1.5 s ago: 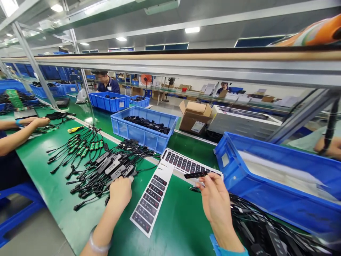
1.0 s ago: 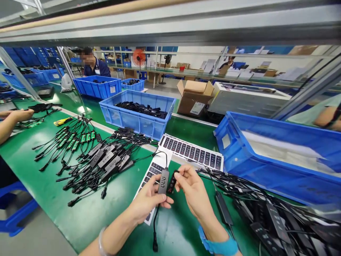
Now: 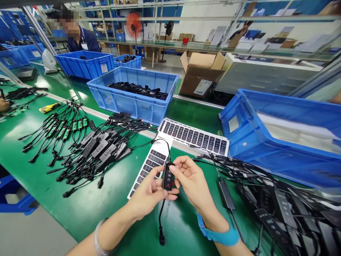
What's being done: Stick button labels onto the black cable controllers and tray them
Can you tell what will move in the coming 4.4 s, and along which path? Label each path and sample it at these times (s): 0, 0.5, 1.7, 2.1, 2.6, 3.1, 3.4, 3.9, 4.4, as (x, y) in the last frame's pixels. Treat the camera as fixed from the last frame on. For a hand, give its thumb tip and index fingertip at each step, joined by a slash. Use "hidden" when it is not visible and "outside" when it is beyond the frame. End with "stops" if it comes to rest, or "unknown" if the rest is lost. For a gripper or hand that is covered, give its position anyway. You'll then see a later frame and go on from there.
white sheet of button labels: (151, 165) (151, 165) (151, 165) (151, 165) (151, 165) (160, 174) (157, 174) (161, 170) (156, 171)
black cable controller: (168, 177) (168, 177) (167, 177) (169, 180) (166, 176) (234, 184) (240, 194) stops
black button label: hidden hidden hidden hidden hidden hidden (175, 168) (184, 151) (182, 160)
left hand: (176, 191)/(170, 169) (176, 190)/(170, 169) (176, 189)/(170, 170) (180, 195)/(178, 186) (171, 179)/(172, 182) (168, 196)/(175, 189) (162, 188)/(171, 191) (155, 178)/(165, 176) (128, 154)/(128, 151)
right hand: (171, 166)/(174, 166) (170, 165)/(174, 166) (168, 167)/(173, 158) (164, 171)/(166, 166) (166, 172)/(162, 159) (228, 168)/(227, 158) (171, 167)/(168, 160) (193, 153)/(192, 153) (195, 159)/(196, 158)

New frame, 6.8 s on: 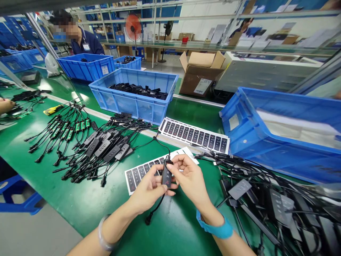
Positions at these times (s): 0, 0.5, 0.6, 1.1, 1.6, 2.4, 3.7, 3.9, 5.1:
black cable controller: hidden hidden hidden hidden hidden (113, 153) (164, 172) stops
black button label: hidden hidden hidden hidden (166, 165) (171, 158) (166, 172) stops
left hand: (176, 186)/(168, 170) (178, 188)/(175, 182) (177, 183)/(176, 183) (171, 176)/(175, 178) (163, 192)/(172, 179) (123, 160)/(122, 154) (175, 186)/(169, 165) (175, 187)/(170, 165) (173, 184)/(171, 164)
right hand: (167, 164)/(172, 162) (161, 172)/(164, 163) (167, 162)/(167, 167) (170, 166)/(166, 153) (194, 159)/(187, 155) (181, 157)/(182, 158) (167, 159)/(170, 159) (166, 160)/(169, 160) (164, 161)/(168, 161)

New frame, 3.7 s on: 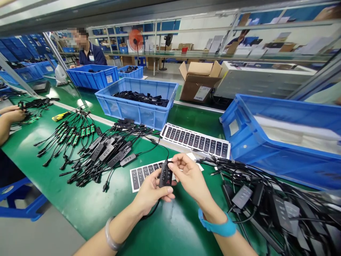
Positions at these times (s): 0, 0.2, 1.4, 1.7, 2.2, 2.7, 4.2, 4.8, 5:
white sheet of button labels: (159, 169) (159, 169) (159, 169) (159, 169) (159, 169) (159, 169) (167, 175) (159, 188) (159, 188)
black button label: (162, 174) (162, 174) (162, 174) (162, 174) (162, 174) (162, 174) (162, 174) (167, 182) (168, 182)
left hand: (177, 189)/(170, 169) (176, 190)/(172, 169) (175, 188)/(173, 168) (176, 188)/(173, 169) (177, 187)/(176, 184) (170, 177)/(172, 184) (153, 182)/(157, 168) (162, 175)/(158, 163) (164, 175)/(158, 164)
right hand: (168, 163)/(172, 163) (167, 164)/(171, 164) (166, 165)/(170, 165) (166, 166)/(169, 162) (162, 171)/(163, 165) (164, 171)/(159, 162) (166, 170)/(162, 166) (164, 173)/(164, 169) (165, 173)/(163, 172)

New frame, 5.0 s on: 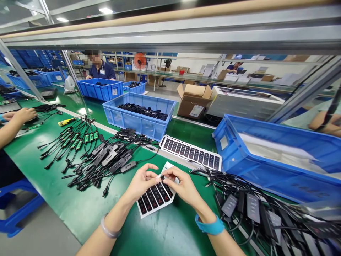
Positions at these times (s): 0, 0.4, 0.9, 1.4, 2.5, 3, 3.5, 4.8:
white sheet of button labels: (158, 192) (157, 182) (165, 186) (158, 184) (162, 168) (163, 164) stops
black cable controller: hidden hidden hidden hidden hidden (126, 152) (159, 174) (169, 183)
black button label: (166, 187) (160, 171) (164, 174) (159, 177) (176, 170) (188, 162) (180, 176) (170, 183)
left hand: (163, 179)/(158, 170) (155, 169)/(151, 163) (163, 180)/(170, 176) (150, 165)/(151, 169) (161, 182)/(163, 175) (127, 157)/(124, 153) (168, 183)/(162, 171) (176, 195)/(174, 181)
right hand: (164, 179)/(162, 178) (165, 181)/(169, 188) (166, 180)/(168, 188) (165, 178)/(166, 183) (181, 167)/(181, 170) (195, 164)/(197, 162) (183, 168)/(184, 167) (171, 174)/(172, 173)

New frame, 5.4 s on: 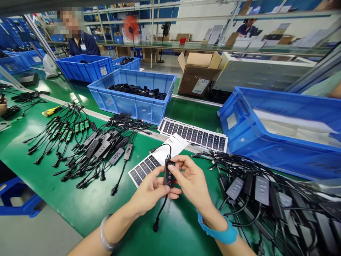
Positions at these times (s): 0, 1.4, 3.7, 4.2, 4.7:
white sheet of button labels: (158, 159) (158, 159) (158, 159) (167, 167) (171, 171)
black cable controller: (169, 174) (169, 173) hidden (226, 161) hidden

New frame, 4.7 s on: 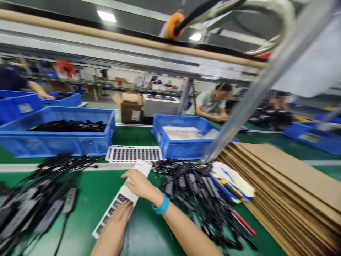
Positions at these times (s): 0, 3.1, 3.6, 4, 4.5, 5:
white sheet of button labels: (121, 199) (112, 196) stops
black cable controller: (70, 200) hidden hidden hidden (118, 205) (118, 208)
black button label: hidden (124, 182) (127, 182) (126, 184) (123, 198) (122, 204)
right hand: (125, 184)/(120, 180) (125, 182)/(128, 179) (129, 179)/(132, 175) (129, 179)/(132, 174) (122, 190)/(126, 186) (120, 195)/(123, 190)

